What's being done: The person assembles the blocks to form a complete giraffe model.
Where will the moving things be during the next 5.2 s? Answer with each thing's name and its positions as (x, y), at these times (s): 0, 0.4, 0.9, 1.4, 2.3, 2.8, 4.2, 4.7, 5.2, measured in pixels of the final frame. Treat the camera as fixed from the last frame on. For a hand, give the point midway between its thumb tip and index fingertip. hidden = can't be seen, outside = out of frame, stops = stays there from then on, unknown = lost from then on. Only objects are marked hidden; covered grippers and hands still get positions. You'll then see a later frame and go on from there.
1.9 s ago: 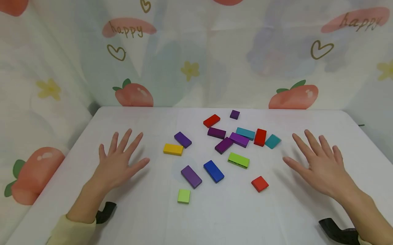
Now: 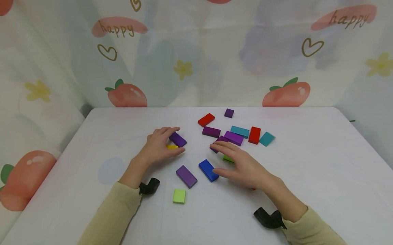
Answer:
dark violet rectangular block: (178, 140) (180, 142) (185, 145) (189, 150) (190, 157) (191, 159) (195, 165) stops
dark plum rectangular block: (218, 144) (218, 144) (218, 144) (218, 144) (214, 146) (203, 149) (197, 156) stops
yellow rectangular block: (172, 147) (172, 147) (172, 147) (174, 152) (173, 155) (173, 156) (164, 145) stops
left hand: (189, 139) (190, 143) (193, 146) (195, 150) (194, 157) (194, 161) (197, 166) stops
right hand: (219, 158) (222, 155) (224, 148) (227, 144) (223, 147) (213, 150) (209, 152) (222, 146) (229, 136)

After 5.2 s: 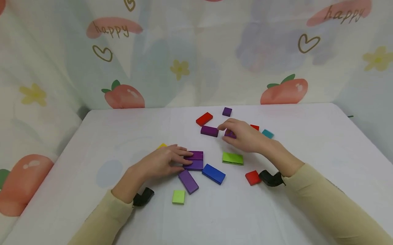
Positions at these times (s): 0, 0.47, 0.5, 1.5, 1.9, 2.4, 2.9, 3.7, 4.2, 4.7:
bright purple rectangular block: (230, 134) (230, 134) (230, 134) (231, 136) (232, 139) (224, 147) (219, 158) (214, 164) stops
lime green rectangular block: (233, 159) (233, 159) (233, 159) (233, 159) (233, 159) (233, 159) (232, 170) (230, 176) stops
right hand: (228, 135) (224, 130) (224, 130) (238, 136) (240, 140) (233, 148) (227, 159) (223, 167) stops

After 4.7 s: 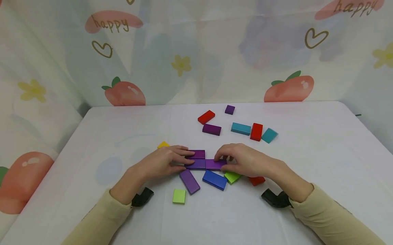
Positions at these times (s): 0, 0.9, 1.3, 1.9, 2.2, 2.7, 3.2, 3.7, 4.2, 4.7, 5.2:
dark plum rectangular block: (212, 129) (211, 129) (211, 131) (215, 142) (216, 151) (215, 152) (215, 154) stops
right hand: (225, 165) (223, 132) (222, 132) (227, 144) (227, 151) (223, 155) (222, 157) stops

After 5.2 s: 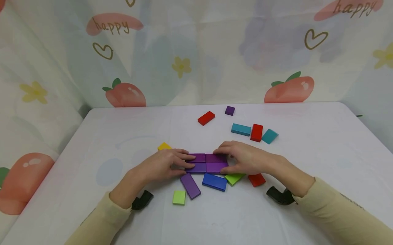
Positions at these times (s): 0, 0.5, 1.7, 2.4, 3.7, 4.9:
blue rectangular block: (214, 182) (214, 182) (214, 182) (214, 189) (219, 192) (225, 191)
lime green rectangular block: (235, 178) (235, 182) (244, 170) (246, 165) (246, 165) hidden
right hand: (223, 163) (223, 167) (246, 171) (228, 195) (226, 198) (226, 178)

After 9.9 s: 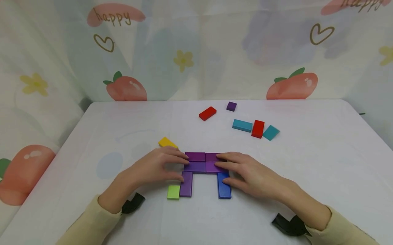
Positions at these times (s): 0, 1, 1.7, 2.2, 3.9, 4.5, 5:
lime green square block: (173, 192) (174, 203) (184, 205) (185, 204) stops
left hand: (193, 173) (177, 203) (187, 205) (189, 205) (194, 199) (196, 203) (194, 206)

